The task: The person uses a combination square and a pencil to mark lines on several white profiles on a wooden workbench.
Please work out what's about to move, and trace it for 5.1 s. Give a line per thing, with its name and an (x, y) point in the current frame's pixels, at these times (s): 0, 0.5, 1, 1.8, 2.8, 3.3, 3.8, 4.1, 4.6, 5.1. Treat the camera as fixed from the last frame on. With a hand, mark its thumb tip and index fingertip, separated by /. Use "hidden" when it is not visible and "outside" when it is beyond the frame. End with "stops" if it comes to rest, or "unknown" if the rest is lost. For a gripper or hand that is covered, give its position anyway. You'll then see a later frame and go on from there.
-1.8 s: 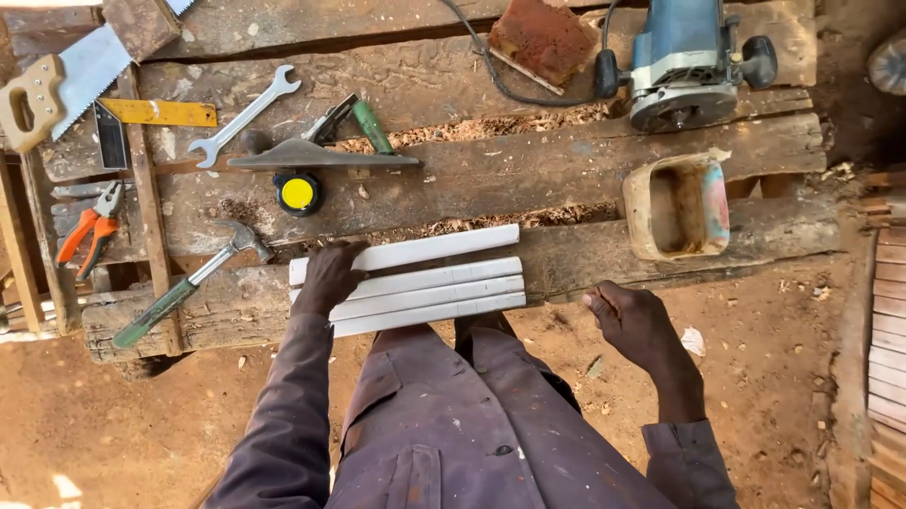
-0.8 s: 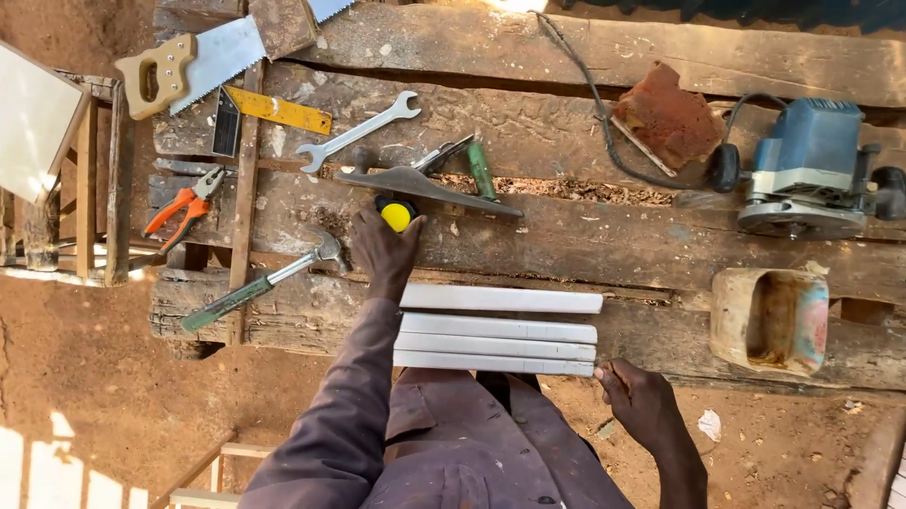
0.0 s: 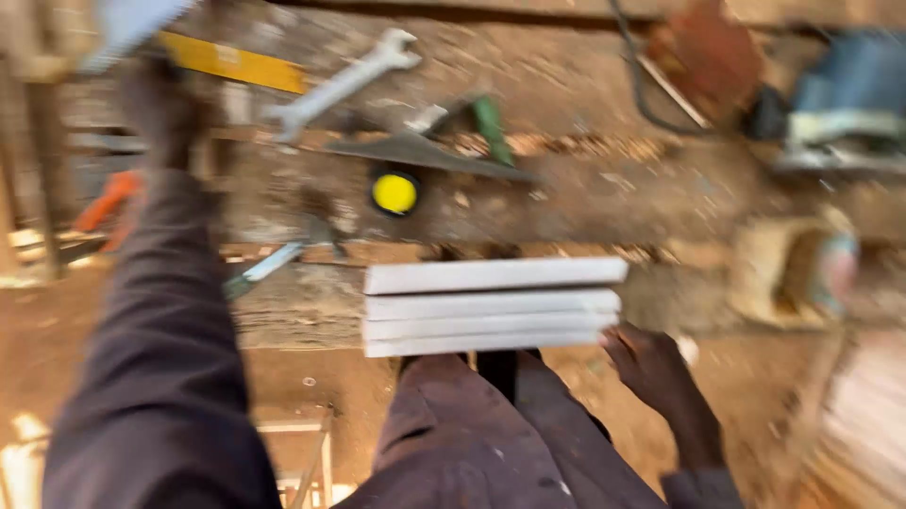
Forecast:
yellow and black try square: (219, 59) (374, 169) (537, 284) (558, 266) (563, 266) (560, 267) (562, 266) (561, 265) stops
red pencil: hidden hidden hidden hidden (580, 282) (571, 274) (565, 264) (567, 262) (562, 263) (561, 296)
right hand: (605, 341)/(615, 356) (587, 332)/(587, 352) (539, 325)/(537, 345) (586, 327)/(578, 337) (582, 282)/(576, 272) (570, 277)/(565, 264) (570, 275)/(565, 261) (573, 273)/(568, 259) (567, 275)/(564, 260) (569, 307)/(560, 292)

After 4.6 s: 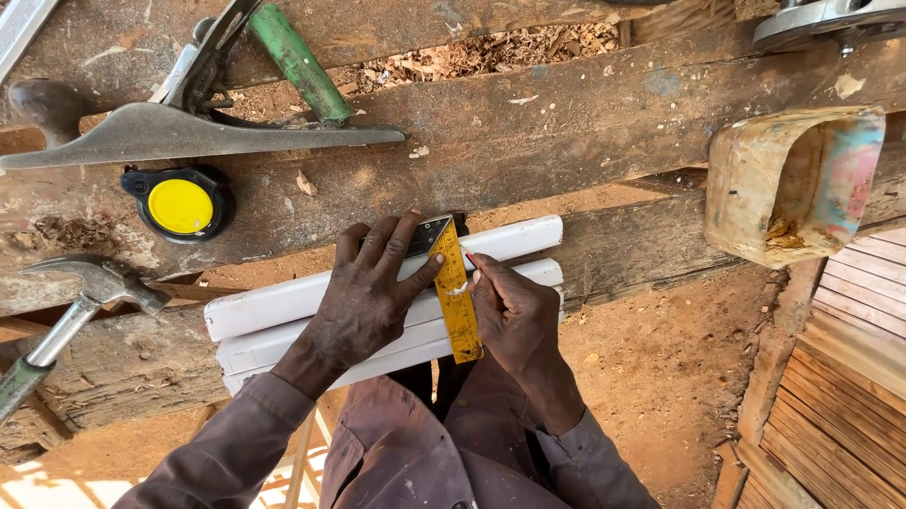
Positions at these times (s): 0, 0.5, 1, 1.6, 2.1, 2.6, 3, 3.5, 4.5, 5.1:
yellow and black try square: (454, 283) (455, 283) (468, 278) (482, 273) (485, 274) (487, 275) (487, 273) (485, 273) (484, 279) (408, 313)
red pencil: (471, 259) (481, 301) (519, 268) (526, 263) (506, 253) (516, 248) (521, 249) (514, 252) (549, 279) (592, 295)
left hand: (418, 280)/(440, 258) (415, 283)/(440, 259) (434, 274)/(454, 254) (449, 272)/(471, 251) (444, 273)/(473, 250) (444, 272)/(475, 250) (451, 272)/(472, 250) (442, 271)/(474, 248) (448, 274)/(460, 257) (361, 356)/(347, 320)
right hand: (480, 276)/(474, 255) (492, 315)/(478, 296) (531, 288)/(523, 268) (538, 279)/(529, 259) (514, 270)/(508, 248) (526, 265)/(519, 247) (532, 264)/(525, 246) (522, 266)/(516, 246) (557, 297)/(551, 272) (600, 310)/(595, 301)

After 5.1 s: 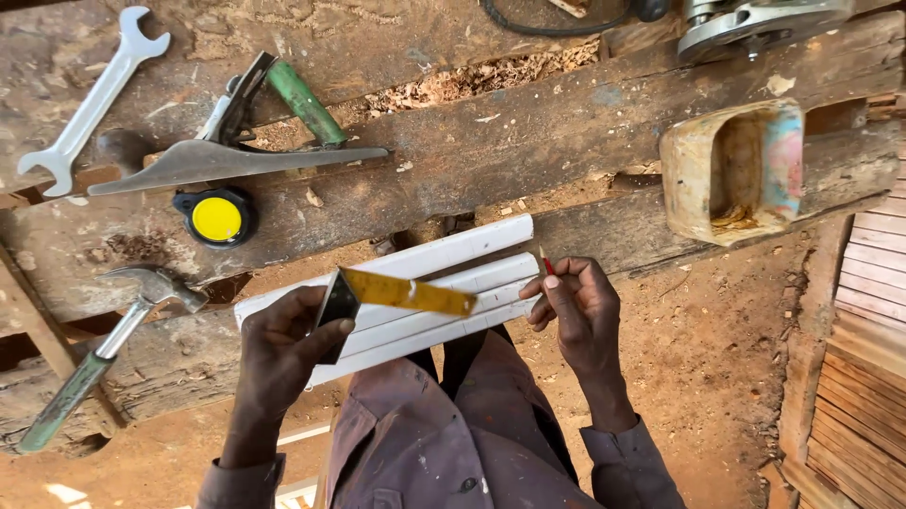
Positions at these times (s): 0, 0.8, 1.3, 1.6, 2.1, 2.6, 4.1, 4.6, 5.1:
yellow and black try square: (394, 291) (497, 336) (570, 269) (657, 243) (733, 210) (674, 180) (541, 103) stops
red pencil: (549, 267) (519, 371) (598, 314) (687, 290) (778, 279) (719, 249) (574, 167) (581, 167) (606, 161)
white profile strip: (388, 267) (388, 267) (388, 267) (386, 265) (384, 284) (442, 193) (463, 196) (467, 196) (458, 199)
left hand: (355, 328)/(343, 297) (478, 419)/(471, 374) (352, 268)/(383, 290) (348, 264)/(349, 280) (375, 274)/(397, 301) (465, 213)/(435, 200) (533, 189)/(554, 131) stops
right hand: (555, 278)/(553, 274) (486, 364)/(487, 379) (563, 305)/(566, 325) (644, 281)/(645, 303) (739, 276)/(739, 298) (668, 241)/(681, 242) (547, 156)/(537, 169) (555, 155)/(543, 162) (616, 163)/(591, 171)

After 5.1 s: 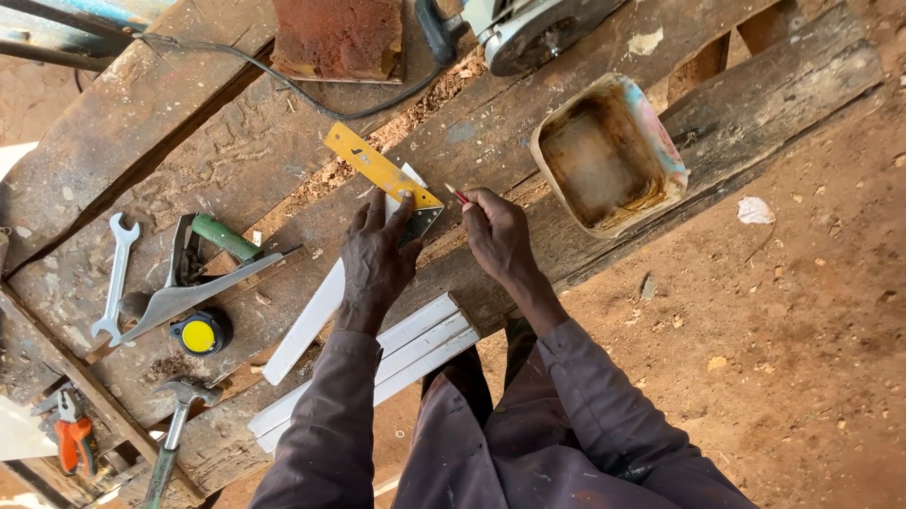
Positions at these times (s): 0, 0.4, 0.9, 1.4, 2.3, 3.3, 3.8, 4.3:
yellow and black try square: (389, 174) (382, 171) (387, 173) (378, 184) (382, 178) (379, 177) (377, 190) (372, 192)
red pencil: (463, 199) (416, 177) (456, 197) (473, 204) (474, 203) (412, 182) (488, 223) (485, 222)
left hand: (420, 241)/(411, 192) (420, 244)/(411, 192) (421, 244)/(411, 193) (413, 252)/(403, 209) (420, 245)/(412, 202) (420, 246)/(411, 203) (410, 255)/(402, 218) (409, 255)/(400, 220)
right hand: (468, 200)/(457, 211) (424, 179)/(408, 173) (468, 203)/(453, 195) (477, 205)/(471, 200) (476, 205)/(471, 201) (421, 188)/(410, 188) (489, 223)/(481, 219) (486, 221)/(479, 217)

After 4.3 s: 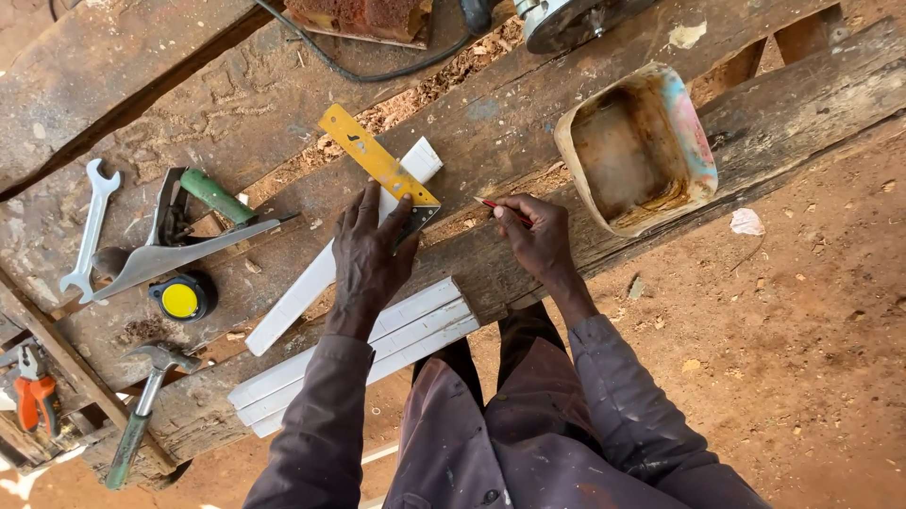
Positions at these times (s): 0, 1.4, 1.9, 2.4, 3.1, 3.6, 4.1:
yellow and black try square: (384, 164) (378, 164) (383, 166) (380, 167) (489, 165) (481, 165) (482, 163)
red pencil: (500, 208) (422, 185) (458, 208) (442, 200) (532, 205) stops
white profile strip: (343, 249) (339, 251) (340, 250) (337, 252) (138, 300) (325, 270) (321, 255)
left hand: (417, 235)/(411, 197) (415, 235)/(409, 198) (415, 235)/(408, 198) (421, 236)/(401, 195) (197, 308)/(156, 304) (262, 290)/(292, 310) (307, 286)/(321, 296)
right hand: (501, 207)/(494, 202) (435, 189)/(417, 179) (467, 220)/(454, 208) (425, 205)/(425, 211) (506, 208)/(511, 220) stops

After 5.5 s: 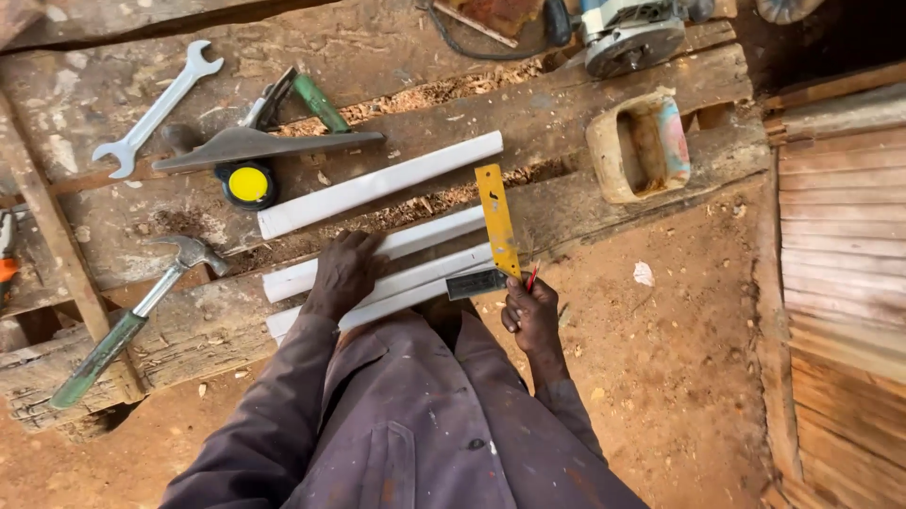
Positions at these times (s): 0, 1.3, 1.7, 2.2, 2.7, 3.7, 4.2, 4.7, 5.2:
yellow and black try square: (500, 232) (436, 251) (435, 251) (437, 248) (437, 247) (438, 247) (436, 247) (437, 248) (444, 249)
red pencil: (532, 280) (475, 294) (476, 293) (486, 279) (474, 272) (463, 265) (462, 263) (482, 275) (484, 285)
white profile strip: (386, 247) (395, 309) (391, 311) (391, 311) (390, 311) (406, 308) (407, 309) (405, 311) (397, 307)
left hand: (390, 266)/(386, 243) (452, 308)/(446, 264) (446, 300)/(448, 264) (445, 300)/(449, 264) (447, 299)/(451, 265) (444, 301)/(447, 266) (443, 302)/(446, 266) (443, 302)/(446, 266) (456, 310)/(442, 260)
right hand: (510, 283)/(509, 290) (454, 295)/(452, 304) (455, 296)/(453, 304) (493, 280)/(472, 286) (482, 276)/(472, 266) (468, 271)/(460, 257) (467, 267)/(461, 253) (489, 282)/(484, 282) (467, 287)/(463, 290)

